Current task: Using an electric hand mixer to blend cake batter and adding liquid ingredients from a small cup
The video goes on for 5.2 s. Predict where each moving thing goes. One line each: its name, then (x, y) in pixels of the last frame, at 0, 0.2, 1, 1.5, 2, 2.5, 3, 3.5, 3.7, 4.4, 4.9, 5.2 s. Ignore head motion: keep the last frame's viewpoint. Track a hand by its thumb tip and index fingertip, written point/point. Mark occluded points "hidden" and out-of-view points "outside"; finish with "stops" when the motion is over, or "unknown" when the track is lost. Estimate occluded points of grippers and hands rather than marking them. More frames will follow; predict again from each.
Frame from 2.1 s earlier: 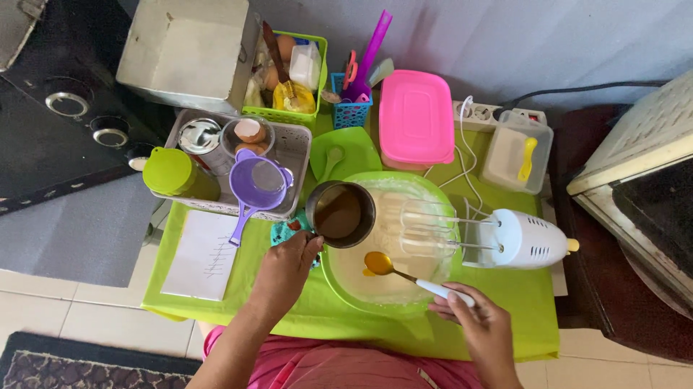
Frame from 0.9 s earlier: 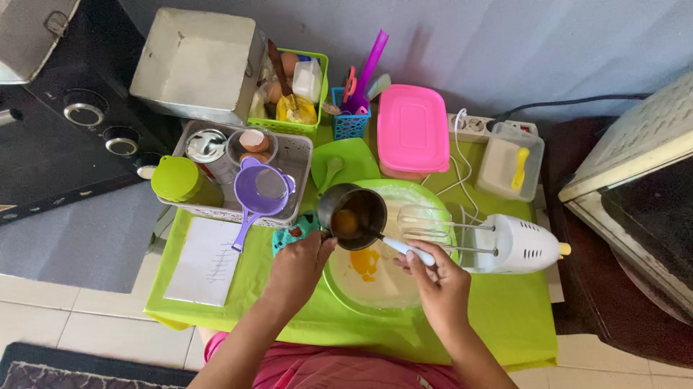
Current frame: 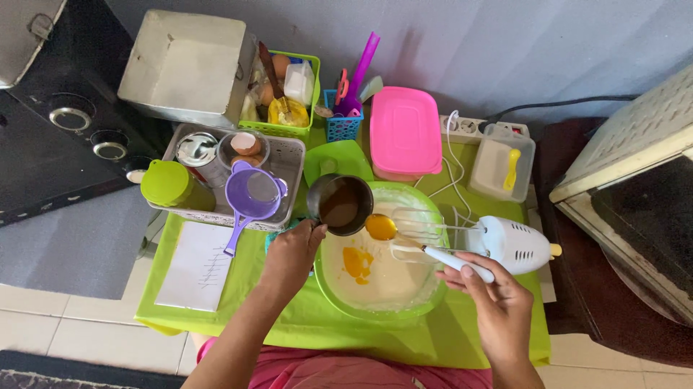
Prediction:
small metal saucepan: (341, 204) (337, 205) (346, 210) (342, 212) (342, 213) (342, 218) (346, 224) (342, 220) (338, 216) (339, 219) (346, 227) (345, 225)
white-handled spoon: (426, 250) (420, 234) (383, 232) (386, 247) (435, 290) (425, 291) (381, 244) (389, 260) (409, 279) (419, 286) (384, 247) (375, 254)
left hand: (324, 230)/(311, 236) (321, 231)/(306, 244) (327, 238)/(313, 241) (322, 239)/(307, 251) (324, 240)/(309, 251) (324, 244)/(311, 250) (327, 253)/(312, 257) (322, 247)/(308, 256) (320, 244)/(307, 257) (321, 246)/(308, 259) (325, 254)/(311, 259) (325, 252)/(313, 258)
right hand: (465, 272)/(460, 256) (449, 263)/(449, 244) (400, 257)/(407, 237) (425, 263)/(419, 251) (474, 312)/(466, 298) (452, 340)/(452, 317) (399, 272)/(407, 252) (430, 274)/(422, 264) (450, 298)/(442, 286) (444, 332)/(445, 307) (403, 276)/(411, 255) (407, 272)/(404, 259)

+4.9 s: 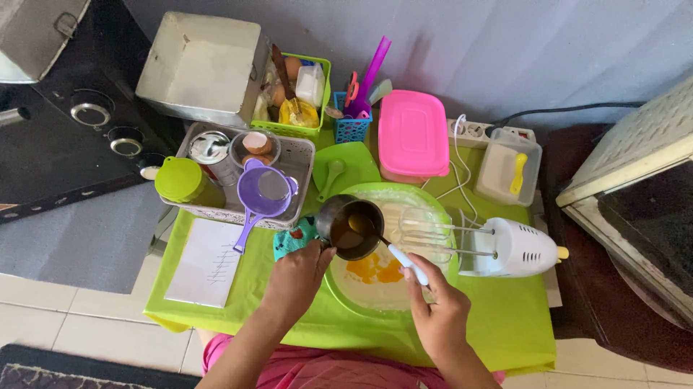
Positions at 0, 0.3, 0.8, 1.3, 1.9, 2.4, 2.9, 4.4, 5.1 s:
small metal saucepan: (351, 227) (350, 225) (340, 215) (336, 213) (334, 216) (342, 240) (269, 230) (194, 250) (194, 250)
white-handled spoon: (389, 246) (380, 254) (410, 275) (396, 259) (423, 270) (371, 259) (214, 249) stops
left hand: (330, 253)/(316, 258) (330, 252)/(318, 257) (321, 241)/(311, 254) (317, 241)/(307, 251) (315, 243)/(303, 251) (312, 265)/(314, 283) (232, 258)/(244, 280) (160, 265)/(135, 267) (320, 230)/(311, 215)
right hand: (408, 276)/(416, 254) (412, 272)/(408, 259) (452, 295)/(444, 282) (411, 308)/(412, 282) (454, 301)/(460, 282) (401, 289)/(399, 261) (489, 258)/(494, 231) (327, 278)/(319, 283) (525, 268)/(555, 242)

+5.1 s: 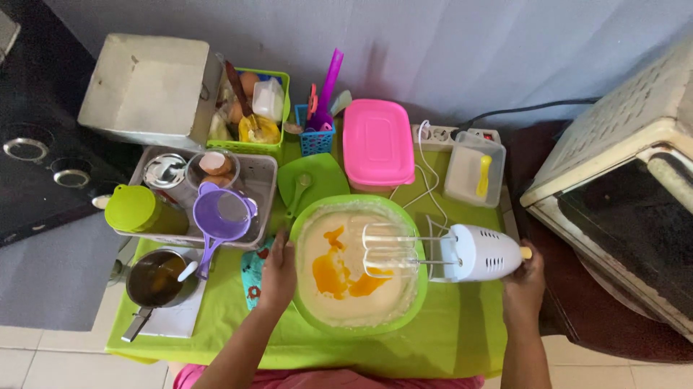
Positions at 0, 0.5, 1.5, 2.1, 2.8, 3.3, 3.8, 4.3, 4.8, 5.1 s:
white electric hand mixer: (479, 254) (462, 255) (391, 272) (376, 255) (386, 271) (430, 266) (376, 237) (381, 284) (443, 272) (425, 250)
left hand: (291, 248)/(281, 232) (291, 248)/(293, 236) stops
right hand: (496, 270)/(522, 242) (487, 262)/(495, 248) (406, 263)/(401, 234) (391, 239)/(391, 215) (396, 292)/(397, 239) (436, 280)/(453, 235) (379, 249)/(391, 205) (396, 316)/(385, 257) (454, 290)/(460, 242) (432, 259)/(444, 214)

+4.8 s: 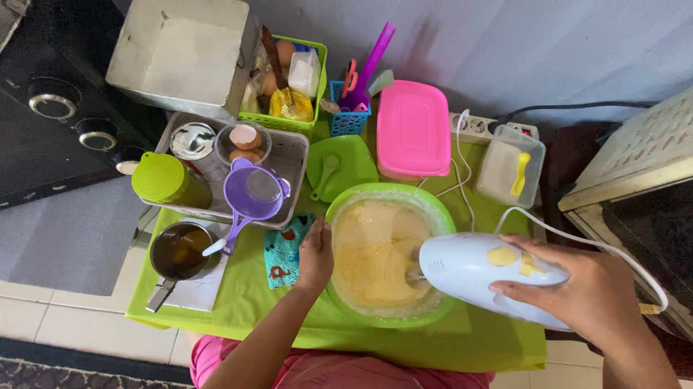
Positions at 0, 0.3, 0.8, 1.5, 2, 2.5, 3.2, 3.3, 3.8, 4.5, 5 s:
white electric hand mixer: (492, 274) (475, 249) (422, 235) (422, 278) (416, 255) (451, 289) (503, 286) (504, 287) (500, 278) (441, 237) (418, 266)
right hand: (503, 294)/(513, 246) (483, 260)/(501, 214) (428, 250)/(441, 200) (435, 306)/(432, 247) (424, 276)/(431, 224) (467, 315)/(468, 258) (519, 309)/(524, 254) (519, 310)/(524, 256) (513, 300)/(522, 246) (449, 255)/(463, 204) (432, 294)/(431, 237)

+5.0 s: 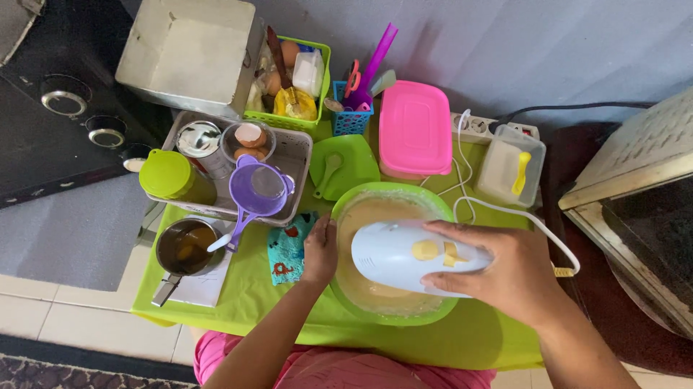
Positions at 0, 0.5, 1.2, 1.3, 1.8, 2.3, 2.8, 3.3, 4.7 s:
white electric hand mixer: (420, 257) (470, 283) (503, 248) (492, 241) (425, 233) (451, 275) (497, 261) (448, 230) (505, 262)
right hand: (434, 284)/(433, 228) (491, 315)/(486, 255) (520, 272)/(524, 217) (505, 260)/(514, 208) (440, 252)/(440, 209) (471, 307)/(462, 250) (512, 278)/(519, 230) (456, 243)/(467, 196) (517, 278)/(531, 226)

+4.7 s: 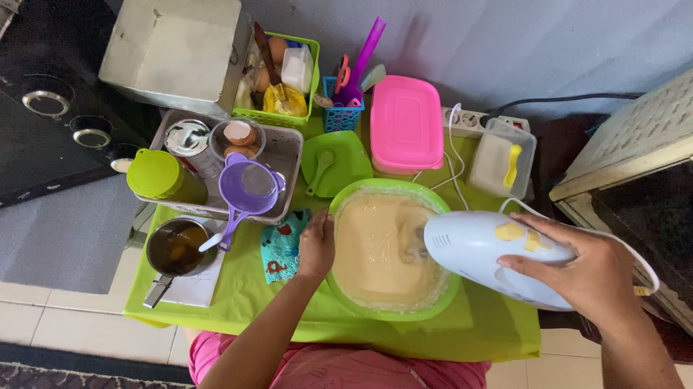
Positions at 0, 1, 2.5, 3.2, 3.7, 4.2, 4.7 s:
white electric hand mixer: (498, 254) (509, 285) (501, 267) (511, 292) (500, 278) (502, 275) (502, 262)
right hand: (510, 270)/(523, 218) (526, 304)/(536, 252) (516, 273)/(538, 229) (548, 323)/(549, 271) (533, 300)/(542, 274) (534, 293)/(555, 259) (547, 273)/(560, 261)

